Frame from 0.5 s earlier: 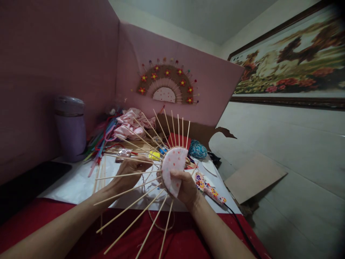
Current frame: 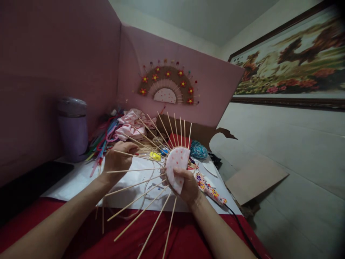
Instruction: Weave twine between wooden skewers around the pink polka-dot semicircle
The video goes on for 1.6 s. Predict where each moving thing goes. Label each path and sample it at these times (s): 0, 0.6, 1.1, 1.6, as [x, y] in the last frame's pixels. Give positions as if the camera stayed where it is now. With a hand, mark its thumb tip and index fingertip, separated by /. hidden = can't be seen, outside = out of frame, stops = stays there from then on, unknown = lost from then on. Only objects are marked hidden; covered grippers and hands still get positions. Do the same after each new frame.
thin brown twine: [141, 201] [134, 188] [136, 189] [137, 190]
left hand: [136, 150]/[138, 150] [120, 135]/[122, 134] unknown
right hand: [174, 170]/[166, 166] [174, 171]/[166, 167] [173, 177]/[166, 174] [172, 177]/[163, 173]

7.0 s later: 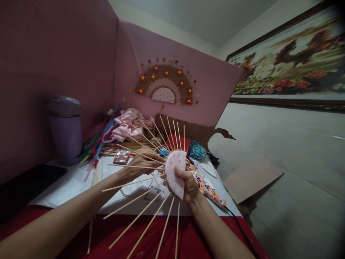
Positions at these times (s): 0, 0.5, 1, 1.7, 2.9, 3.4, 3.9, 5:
thin brown twine: [135, 193] [142, 186] [147, 181] [137, 177] [135, 175] [147, 169] [150, 168] [151, 166]
right hand: [175, 169]/[169, 168] [176, 171]/[169, 165] [175, 172]/[168, 167] [177, 169]/[171, 162] [174, 174]/[166, 167] [176, 178]/[164, 176] [177, 176]/[166, 173] [174, 178]/[168, 175]

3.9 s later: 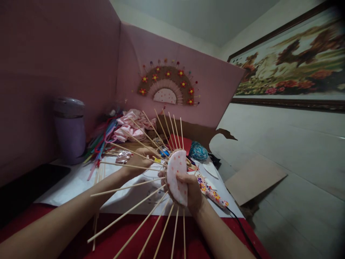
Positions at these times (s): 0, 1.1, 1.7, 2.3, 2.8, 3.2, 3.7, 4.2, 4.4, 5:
pink polka-dot semicircle with wooden skewers: [177, 176] [175, 177] [175, 176] [180, 175] [181, 176] [189, 172] [198, 159] [179, 160] [171, 160] [155, 159]
thin brown twine: [152, 168] [153, 166] [140, 172] [143, 173] [148, 176] [157, 172] [166, 169] [170, 167] [172, 167] [179, 165]
left hand: [155, 160]/[162, 161] [165, 165]/[166, 164] [169, 169]/[168, 169] [171, 173]/[171, 177] [166, 169]/[170, 170] [155, 153]/[157, 153] [161, 173]/[162, 168] [163, 156]/[169, 158] [159, 151]/[164, 151] [158, 154]/[161, 153]
right hand: [178, 177]/[168, 173] [176, 178]/[169, 175] [178, 165]/[172, 164] [182, 161]/[174, 162] [183, 163]/[173, 164] [192, 157]/[184, 157] [209, 156]/[198, 149] [175, 172]/[175, 163] [167, 175]/[170, 162] [171, 165]/[171, 165]

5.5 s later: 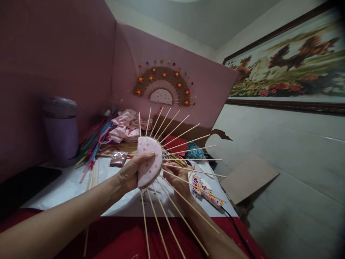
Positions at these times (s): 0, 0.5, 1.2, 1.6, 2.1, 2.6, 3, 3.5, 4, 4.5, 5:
pink polka-dot semicircle with wooden skewers: [149, 160] [135, 161] [131, 160] [132, 161] [132, 163] [132, 161] [131, 161] [132, 161] [133, 160] [132, 159] [131, 158]
thin brown twine: [172, 165] [160, 172] [155, 175] [154, 177] [153, 177] [155, 177] [156, 178] [154, 178] [156, 175] [161, 171] [160, 170]
left hand: [154, 157]/[158, 157] [138, 155]/[143, 154] [134, 153]/[138, 152] [135, 152]/[142, 154] [136, 154]/[143, 156] [134, 153]/[141, 154] [134, 155]/[140, 153] [135, 157]/[140, 157] [135, 157]/[140, 156] [135, 155]/[140, 151] [134, 156]/[137, 149]
right hand: [164, 167]/[164, 168] [161, 173]/[165, 179] [159, 179]/[161, 185] [157, 180]/[159, 187] [156, 183]/[159, 189] [161, 180]/[163, 186] [163, 181]/[162, 186] [160, 184]/[159, 185] [162, 181]/[160, 184] [167, 174]/[165, 178] [166, 174]/[166, 177]

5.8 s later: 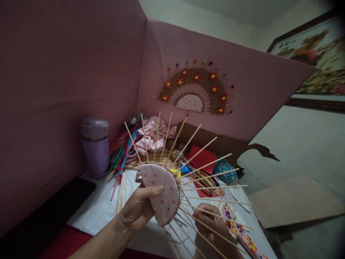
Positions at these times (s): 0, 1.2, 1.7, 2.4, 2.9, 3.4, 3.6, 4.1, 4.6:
left hand: [163, 187]/[167, 176] [163, 189]/[167, 179] [162, 183]/[163, 175] [160, 179]/[161, 170] [161, 184]/[165, 175] [161, 181]/[165, 175] stops
right hand: [196, 213]/[198, 219] [194, 211]/[194, 219] [197, 212]/[196, 214] [199, 212]/[198, 211] [198, 211]/[197, 213] [201, 210]/[200, 212] [203, 210]/[200, 211] [203, 216]/[200, 212] [202, 222]/[201, 218]

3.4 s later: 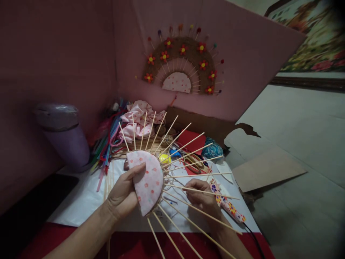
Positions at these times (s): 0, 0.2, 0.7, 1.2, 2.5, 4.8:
pink polka-dot semicircle with wooden skewers: [147, 180] [147, 179] [147, 179] [147, 179] [143, 171] [138, 171]
thin brown twine: [176, 184] [176, 184] [176, 185] [175, 188] [185, 197] [184, 199]
left hand: [147, 168]/[150, 162] [146, 167]/[150, 161] [147, 167]/[150, 161] [147, 167]/[151, 162] [142, 161]/[144, 155] [137, 159]/[139, 152]
right hand: [188, 190]/[187, 192] [189, 190]/[187, 191] [189, 195]/[187, 192] [188, 200]/[187, 197] [177, 255]/[174, 247] [211, 238]/[204, 233]

